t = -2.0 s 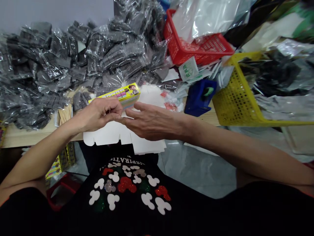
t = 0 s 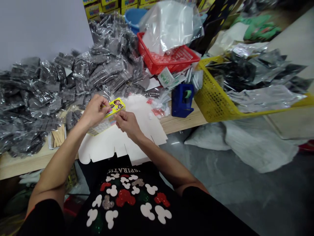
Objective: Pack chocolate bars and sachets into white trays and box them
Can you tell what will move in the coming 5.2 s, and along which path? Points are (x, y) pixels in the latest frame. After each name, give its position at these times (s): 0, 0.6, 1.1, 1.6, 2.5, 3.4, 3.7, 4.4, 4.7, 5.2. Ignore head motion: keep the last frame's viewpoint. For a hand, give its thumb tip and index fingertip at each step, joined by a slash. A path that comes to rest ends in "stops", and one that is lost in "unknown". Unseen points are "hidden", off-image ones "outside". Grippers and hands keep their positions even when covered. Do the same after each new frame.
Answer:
yellow printed chocolate box: (106, 115) (105, 111) (106, 112) (104, 116) (107, 116) outside outside outside outside hidden
yellow printed chocolate box: hidden hidden hidden hidden hidden outside outside outside (88, 134) (109, 117)
left hand: (108, 108)/(108, 108) (114, 108)/(110, 108) (94, 120)/(92, 115) (94, 130)/(92, 122) (103, 126)/(101, 124) outside (1, 124)/outside outside (49, 136)/(60, 131) (103, 118)/(97, 108)
right hand: (113, 114)/(117, 121) (192, 100)/(190, 98) (192, 101)/(195, 105) (178, 114)/(183, 117) (100, 127)/(106, 110) (124, 137)/(121, 135) unknown

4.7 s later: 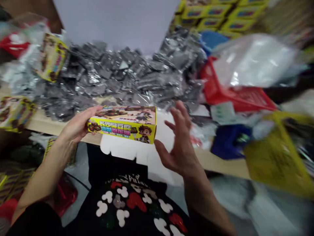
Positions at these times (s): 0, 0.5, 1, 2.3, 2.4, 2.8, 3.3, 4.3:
yellow printed chocolate box: (124, 125) (148, 118) (141, 118) (141, 127) stops
left hand: (98, 109)/(101, 109) (149, 116)/(148, 104) (161, 125)/(159, 123) (160, 137)/(162, 128) (158, 138)/(161, 131) (157, 137)/(156, 133) (157, 136)/(158, 133) (159, 138)/(159, 129)
right hand: (152, 141)/(166, 111) (164, 127)/(164, 109) (163, 129)/(166, 109) (164, 139)/(176, 118) (165, 140)/(175, 119) (165, 139)/(173, 118) stops

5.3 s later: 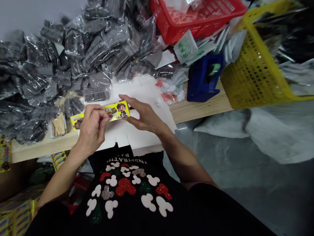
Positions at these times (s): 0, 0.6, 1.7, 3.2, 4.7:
yellow printed chocolate box: (100, 115) (99, 116) (102, 105) (87, 126) (101, 108)
left hand: (107, 120)/(108, 118) (107, 117)/(109, 119) (98, 108)/(103, 103) (56, 136)/(59, 138) (109, 106)/(108, 100)
right hand: (123, 119)/(117, 96) (123, 120)/(117, 96) (118, 108)/(111, 88) (104, 130)/(80, 126) (135, 107)/(129, 108)

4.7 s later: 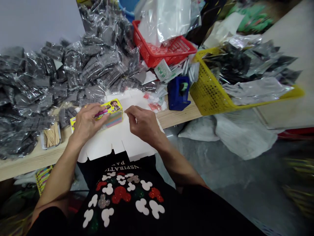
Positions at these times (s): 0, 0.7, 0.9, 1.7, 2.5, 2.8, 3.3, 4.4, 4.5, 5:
left hand: (108, 114)/(106, 109) (108, 114)/(106, 110) (109, 113)/(105, 103) (112, 113)/(107, 102) (91, 130)/(87, 115) (92, 129)/(88, 115) (93, 131)/(88, 115) (99, 123)/(102, 110) (98, 121)/(101, 109) (96, 113)/(101, 114)
right hand: (130, 115)/(125, 116) (130, 117)/(123, 117) (129, 117)/(121, 113) (127, 112)/(121, 110) (117, 117)/(115, 121) (116, 116)/(113, 120) (117, 117)/(116, 123) (113, 121)/(107, 123) (110, 123)/(107, 121) (111, 124)/(111, 130)

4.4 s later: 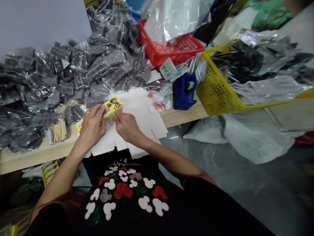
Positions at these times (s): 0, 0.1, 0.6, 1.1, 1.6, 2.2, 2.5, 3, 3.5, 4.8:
wooden toothpick: hidden hidden hidden (122, 112) (115, 114) (106, 121) (102, 123) (104, 120) (97, 129) (96, 131)
left hand: (103, 119)/(107, 107) (103, 118)/(105, 106) (100, 110)/(105, 111) (89, 121)/(87, 110) (92, 132)/(87, 120) (89, 129)/(89, 123) (88, 129)/(88, 123) (90, 130)/(89, 124) (89, 129)/(88, 124) (95, 134)/(92, 128)
right hand: (116, 118)/(111, 120) (114, 120)/(110, 118) (115, 120)/(115, 126) (125, 115)/(123, 117) (120, 122)/(116, 117) (113, 125)/(108, 123) (110, 127)/(104, 124) (113, 127)/(109, 125) (105, 135)/(103, 134) (100, 132)/(102, 135)

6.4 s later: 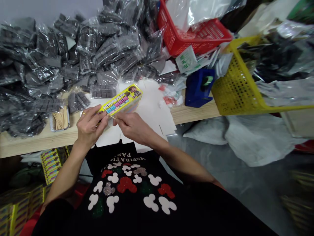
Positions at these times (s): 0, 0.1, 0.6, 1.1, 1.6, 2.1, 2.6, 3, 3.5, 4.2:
yellow printed chocolate box: (119, 103) (120, 103) (118, 104) (122, 103) (122, 100) (122, 102) (113, 101) (110, 120) (110, 121) (113, 120)
wooden toothpick: (111, 117) (112, 117) (118, 118) (123, 118) (114, 113) (114, 115) (125, 102) (106, 113) (105, 115) (106, 116)
left hand: (107, 117)/(106, 115) (107, 117)/(106, 115) (105, 119)/(106, 116) (107, 117)/(109, 114) (106, 115)/(107, 114) (107, 121)/(110, 114) (99, 107)/(101, 101) (93, 117)/(95, 115) (95, 116)/(97, 118) (96, 117)/(99, 117)
right hand: (119, 122)/(114, 127) (119, 121)/(116, 127) (143, 101)/(151, 103) (128, 121)/(122, 121) (125, 118)/(117, 116) (123, 122)/(117, 118) (129, 108)/(123, 108) (115, 117)/(108, 113) (112, 118)/(108, 119) (113, 118)/(109, 120)

